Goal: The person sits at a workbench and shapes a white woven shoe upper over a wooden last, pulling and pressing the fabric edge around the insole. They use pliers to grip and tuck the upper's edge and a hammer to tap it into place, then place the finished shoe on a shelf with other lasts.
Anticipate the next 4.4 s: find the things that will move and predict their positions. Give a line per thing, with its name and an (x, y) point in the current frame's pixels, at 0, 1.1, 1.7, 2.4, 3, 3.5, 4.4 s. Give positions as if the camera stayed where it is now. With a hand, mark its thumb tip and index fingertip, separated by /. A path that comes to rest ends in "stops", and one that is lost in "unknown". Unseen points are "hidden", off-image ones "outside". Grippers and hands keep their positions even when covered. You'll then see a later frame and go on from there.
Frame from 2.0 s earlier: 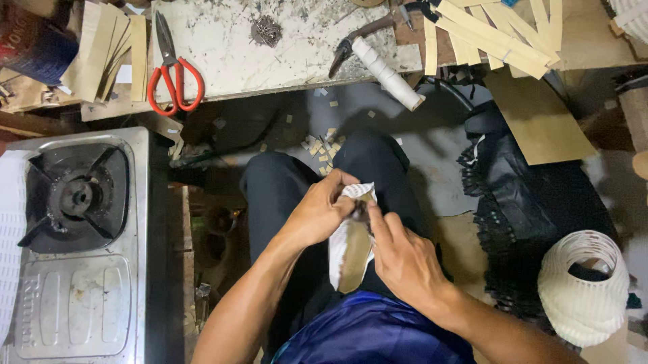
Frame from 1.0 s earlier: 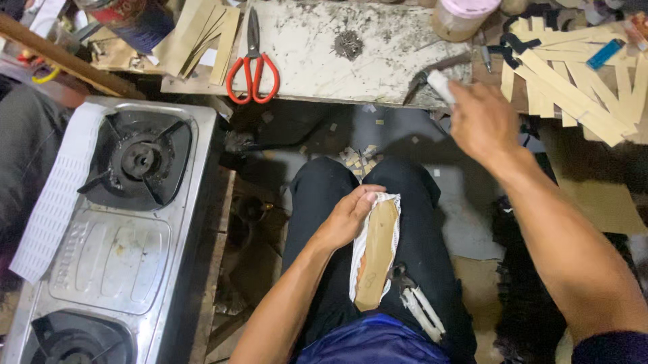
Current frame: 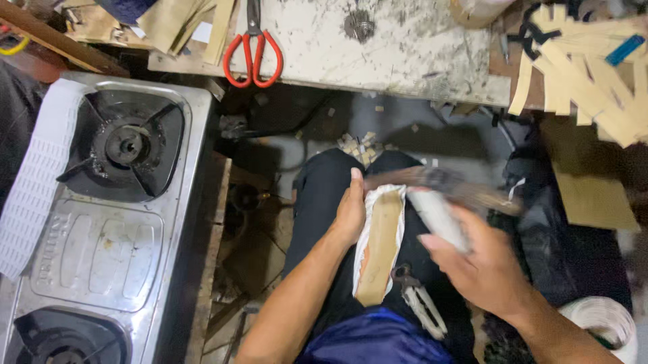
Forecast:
white woven shoe on wooden last: (380, 245) (373, 249) (305, 197) (367, 251) (425, 271) (431, 273) (365, 224)
pliers with white wrapped handles: (417, 298) (417, 298) (404, 286) (488, 298) (465, 297) (466, 289) (382, 228)
hammer with white wrapped handle: (435, 212) (459, 79) (471, 90) stops
left hand: (352, 164)/(394, 175) (390, 210)/(386, 185) (256, 147)/(280, 132) (359, 215)/(348, 186) (432, 283)/(430, 247) (434, 285)/(434, 252) (351, 221)/(361, 184)
right hand: (432, 243)/(443, 215) (461, 106)/(470, 67) (410, 301)/(408, 276) (500, 309)/(445, 272) (471, 318)/(446, 298) (471, 313)/(458, 266) (409, 242)/(396, 206)

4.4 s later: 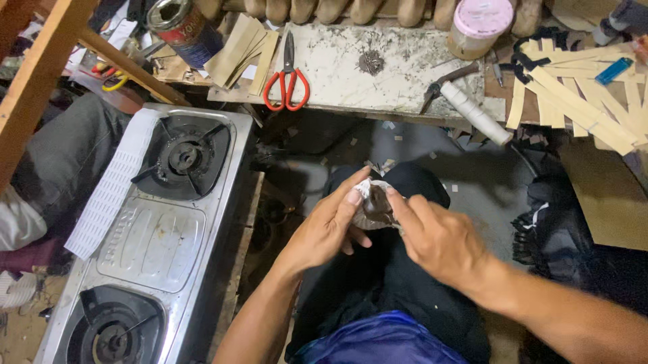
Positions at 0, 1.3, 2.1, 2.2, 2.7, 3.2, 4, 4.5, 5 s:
white woven shoe on wooden last: (368, 204) (388, 217) (388, 221) (381, 224) (382, 226) (379, 226) (382, 229) (381, 224) (372, 227)
pliers with white wrapped handles: (383, 208) (424, 245) (416, 256) (405, 252) (405, 279) (400, 266) (411, 281) (395, 269) (387, 265)
left hand: (355, 198)/(366, 174) (387, 235)/(384, 201) (386, 243)/(385, 207) (375, 242)/(379, 203) (365, 248)/(368, 214) (364, 253)/(368, 218) (362, 263)/(366, 229) (363, 254)/(367, 227) (346, 245)/(349, 222)
right hand: (408, 224)/(394, 190) (433, 268)/(411, 230) (432, 281)/(409, 233) (421, 269)/(403, 224) (405, 285)/(388, 280) (404, 283)/(387, 252) (403, 287)/(401, 298) (396, 281)/(392, 266) (381, 277)/(375, 267)

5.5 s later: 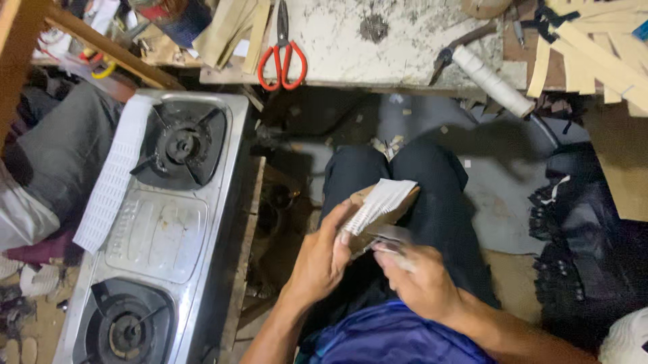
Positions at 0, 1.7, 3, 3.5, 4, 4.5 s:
white woven shoe on wooden last: (377, 210) (355, 272) (395, 224) stops
pliers with white wrapped handles: (395, 249) (408, 67) (407, 42) stops
hammer with white wrapped handle: (481, 73) (481, 73) (494, 171) (477, 193) (592, 163) (464, 169)
left hand: (343, 230)/(344, 201) (334, 252)/(358, 235) (387, 140)/(413, 157) (388, 142)/(417, 160) (383, 144)/(414, 162) (369, 138)/(412, 154)
right hand: (380, 258)/(379, 252) (400, 81)/(404, 87) (493, 180)/(501, 166) (467, 206)/(472, 201) (514, 178)/(512, 165) (442, 184)/(449, 153)

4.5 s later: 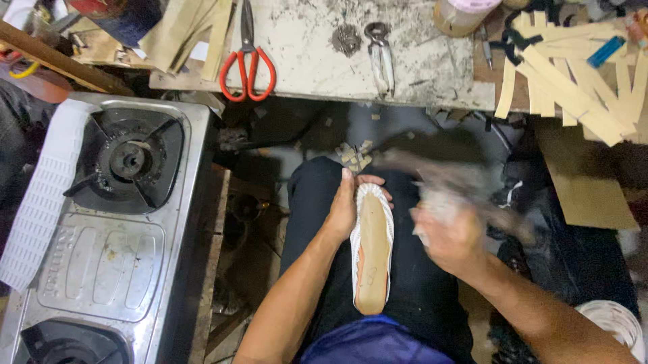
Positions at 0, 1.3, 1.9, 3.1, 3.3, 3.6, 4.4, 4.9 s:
white woven shoe on wooden last: (373, 249) (373, 254) (373, 239) (379, 282) (377, 280) (377, 280) (354, 268) (349, 264)
pliers with white wrapped handles: (381, 57) (381, 57) (381, 57) (381, 57) (381, 57) (381, 57) (380, 55) (423, 64)
hammer with white wrapped handle: (446, 205) (459, 85) (470, 99) stops
left hand: (344, 159)/(388, 174) (358, 171)/(384, 168) (301, 171)/(328, 156) (385, 304)/(372, 228) (376, 301)/(370, 223) (374, 290)/(380, 227) (360, 260)/(349, 204) (354, 244)/(339, 196)
right hand: (425, 220)/(430, 188) (451, 112)/(466, 73) (406, 265)/(384, 240) (382, 290)/(377, 226) (384, 294)/(380, 233) (379, 281)/(378, 236) (366, 88)/(385, 51) (450, 83)/(459, 45)

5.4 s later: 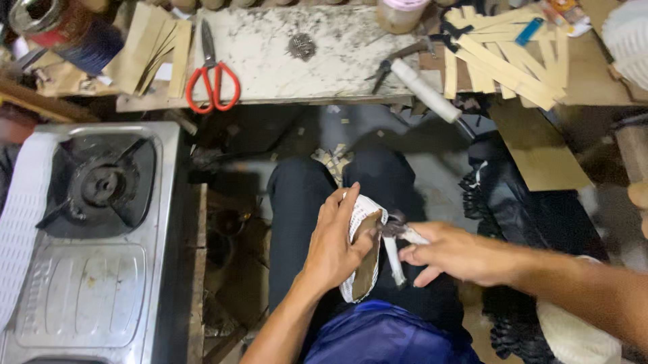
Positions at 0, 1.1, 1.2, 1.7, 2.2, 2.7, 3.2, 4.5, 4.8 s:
white woven shoe on wooden last: (363, 248) (352, 245) (355, 245) (363, 243) (353, 183) (347, 186) (346, 189) (352, 190) (354, 189)
pliers with white wrapped handles: (398, 241) (398, 221) (391, 217) (419, 222) (404, 243) (375, 251) (367, 247) (349, 227) (354, 223)
left hand: (370, 235)/(353, 186) (353, 222)/(342, 182) (358, 223)/(346, 183) (369, 232)/(352, 181) (337, 204)/(346, 172) (330, 199)/(328, 187) (317, 206)/(313, 189) (333, 213)/(342, 192) (337, 213)/(350, 190)
right hand: (408, 256)/(387, 240) (383, 235)/(385, 218) (374, 235)/(381, 217) (404, 231)/(406, 225) (397, 252)/(389, 235) (370, 262)/(366, 264) (366, 260)/(360, 260) (365, 244)/(354, 215) (370, 240)/(360, 212)

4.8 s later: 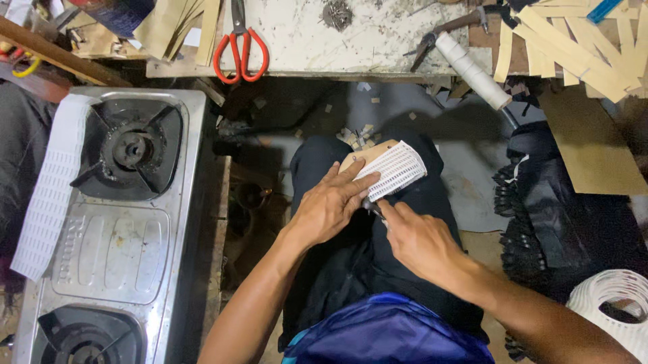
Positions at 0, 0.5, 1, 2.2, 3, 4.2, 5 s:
white woven shoe on wooden last: (381, 174) (386, 171) (390, 168) (371, 175) (367, 174) (368, 151) (375, 183)
pliers with white wrapped handles: (377, 210) (391, 202) (401, 199) (392, 193) (393, 209) (390, 232) (388, 239)
left hand: (360, 198)/(376, 175) (372, 191)/(383, 167) (384, 184)/(389, 159) (348, 191)/(358, 163) (347, 204)/(356, 156) (338, 161)/(324, 130) (345, 222)/(344, 202)
right hand: (391, 229)/(385, 199) (405, 220)/(399, 192) (411, 216)/(406, 191) (394, 207)/(405, 208) (374, 212)/(376, 204) (387, 244)/(384, 250) (387, 240)/(370, 233)

